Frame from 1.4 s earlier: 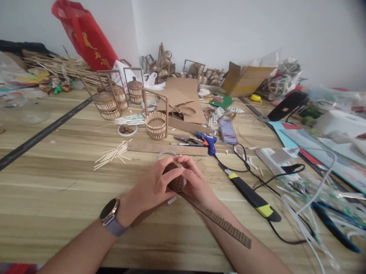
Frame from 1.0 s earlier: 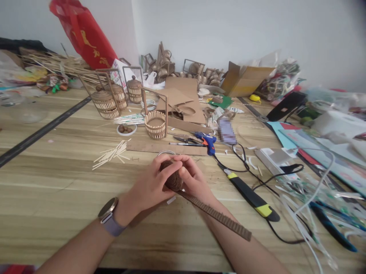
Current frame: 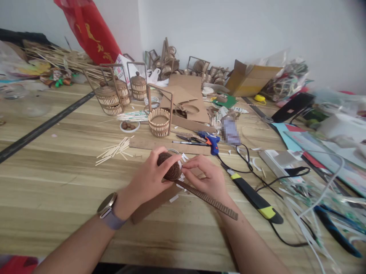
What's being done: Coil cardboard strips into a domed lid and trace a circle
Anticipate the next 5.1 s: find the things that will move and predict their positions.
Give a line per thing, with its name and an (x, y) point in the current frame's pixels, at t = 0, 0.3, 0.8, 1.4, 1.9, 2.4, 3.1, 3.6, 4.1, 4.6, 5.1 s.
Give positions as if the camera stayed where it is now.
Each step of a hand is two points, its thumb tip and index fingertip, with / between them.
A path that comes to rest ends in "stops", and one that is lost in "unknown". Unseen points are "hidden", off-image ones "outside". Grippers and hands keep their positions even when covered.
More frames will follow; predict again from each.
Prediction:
left hand: (168, 174)/(181, 157) (167, 174)/(181, 159) (167, 175)/(180, 158) (168, 176)/(180, 158) (168, 177)/(179, 159) (167, 177)/(178, 158) (168, 176)/(176, 156) (167, 176)/(176, 156) (168, 177)/(176, 157) (170, 177)/(175, 154) (171, 182)/(177, 159)
right hand: (183, 168)/(182, 172) (182, 170)/(182, 175) (182, 169)/(182, 176) (182, 169)/(182, 176) (183, 167)/(182, 174) (183, 166)/(180, 172) (181, 167)/(177, 165) (184, 165)/(179, 166) (182, 166)/(179, 170) (185, 166)/(182, 170) (198, 157)/(195, 161)

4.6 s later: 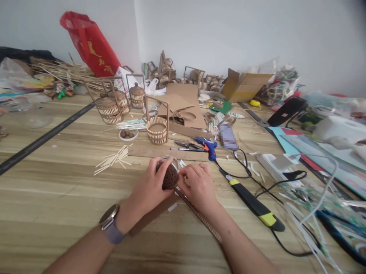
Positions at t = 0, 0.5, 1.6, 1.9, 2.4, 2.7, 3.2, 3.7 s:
left hand: (168, 185)/(173, 161) (170, 190)/(175, 166) (174, 180)/(164, 155) (172, 180)/(166, 156) (176, 188)/(177, 165) (171, 188)/(180, 167) (165, 178)/(180, 167) (164, 179)/(180, 164)
right hand: (183, 173)/(179, 177) (195, 163)/(192, 168) (185, 177)/(182, 167) (187, 178)/(185, 176) (186, 174)/(184, 173) (183, 175)/(185, 175) (174, 176)/(180, 183) (172, 178)/(181, 188)

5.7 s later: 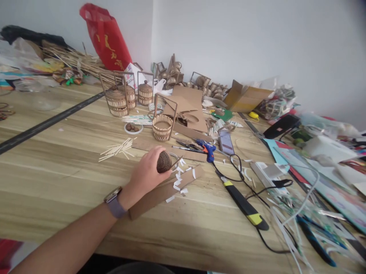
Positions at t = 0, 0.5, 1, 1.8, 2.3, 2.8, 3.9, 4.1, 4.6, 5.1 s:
coiled corrugated cardboard strip: (164, 162) (166, 162) (151, 148) (160, 191) (161, 196) (160, 187) (161, 184) (163, 187) (163, 189) (161, 181)
left hand: (169, 168)/(167, 150) (169, 169)/(168, 152) (162, 154)/(152, 137) (156, 210)/(171, 181) (157, 215)/(172, 184) (158, 198)/(168, 173) (160, 196)/(167, 172) (160, 200)/(168, 175) (160, 200)/(169, 177) (162, 194)/(168, 168)

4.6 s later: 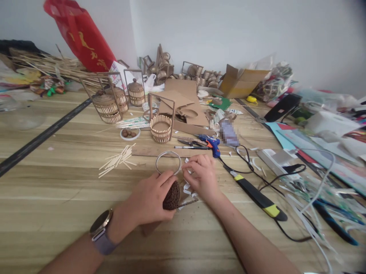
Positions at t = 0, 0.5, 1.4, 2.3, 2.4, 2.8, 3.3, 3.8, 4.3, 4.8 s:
coiled corrugated cardboard strip: (172, 195) (168, 188) (166, 181) stops
small white tape piece: hidden hidden hidden (186, 160) (186, 161) (186, 161) (185, 159) (182, 170) (180, 178) (177, 182)
left hand: (170, 208)/(175, 181) (171, 202)/(174, 173) (171, 195)/(174, 166) (178, 198)/(174, 164) (180, 196)/(174, 165) (181, 195)/(175, 167) (179, 196)/(175, 167) (179, 195)/(174, 164) (181, 200)/(176, 165) (180, 198)/(175, 164)
right hand: (185, 167)/(182, 169) (205, 152)/(204, 152) (183, 174)/(187, 146) (178, 178)/(185, 154) (177, 179)/(183, 155) (177, 179)/(183, 157) (176, 181)/(181, 158) (192, 169)/(184, 167) (184, 173)/(179, 176) (182, 174)/(177, 179)

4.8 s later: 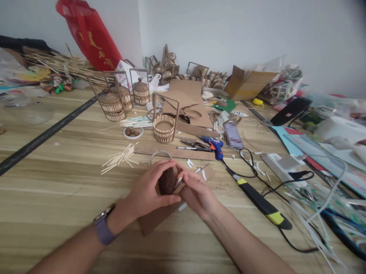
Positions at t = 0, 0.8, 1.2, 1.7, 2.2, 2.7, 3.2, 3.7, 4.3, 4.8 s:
coiled corrugated cardboard strip: (168, 180) (167, 180) (167, 180) (167, 182) (168, 186) (167, 189) (167, 187) (169, 187) (165, 179) (166, 175)
small white tape piece: (178, 183) (175, 179) (173, 177) (173, 180) (173, 182) (174, 188) (175, 191) (177, 186) (174, 180) hidden
left hand: (181, 199)/(177, 165) (180, 197)/(174, 164) (179, 196)/(174, 165) (179, 201)/(174, 166) (177, 209)/(176, 169) (178, 214)/(177, 170) (178, 209)/(176, 170) (181, 209)/(177, 171) (172, 189)/(173, 165) (165, 179)/(174, 166)
right hand: (184, 175)/(178, 180) (180, 177)/(176, 175) (180, 179)/(174, 174) (181, 178)/(174, 176) (185, 178)/(172, 179) (196, 172)/(187, 160) (180, 185)/(173, 183) (171, 197)/(174, 184) (183, 171)/(180, 172) (175, 175)/(179, 180)

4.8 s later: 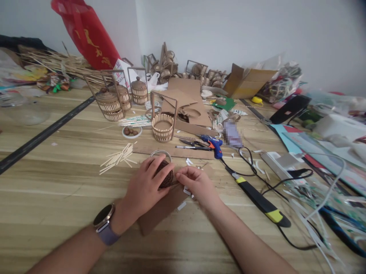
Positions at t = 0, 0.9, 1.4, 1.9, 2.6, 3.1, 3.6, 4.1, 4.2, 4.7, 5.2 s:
left hand: (164, 178)/(173, 166) (171, 179)/(175, 168) stops
right hand: (174, 174)/(178, 179) (176, 177)/(180, 181) (179, 178)/(179, 182) (179, 176)/(178, 180) (175, 177)/(179, 179) (175, 173)/(179, 178) (178, 177)/(181, 173) (177, 177)/(182, 170) stops

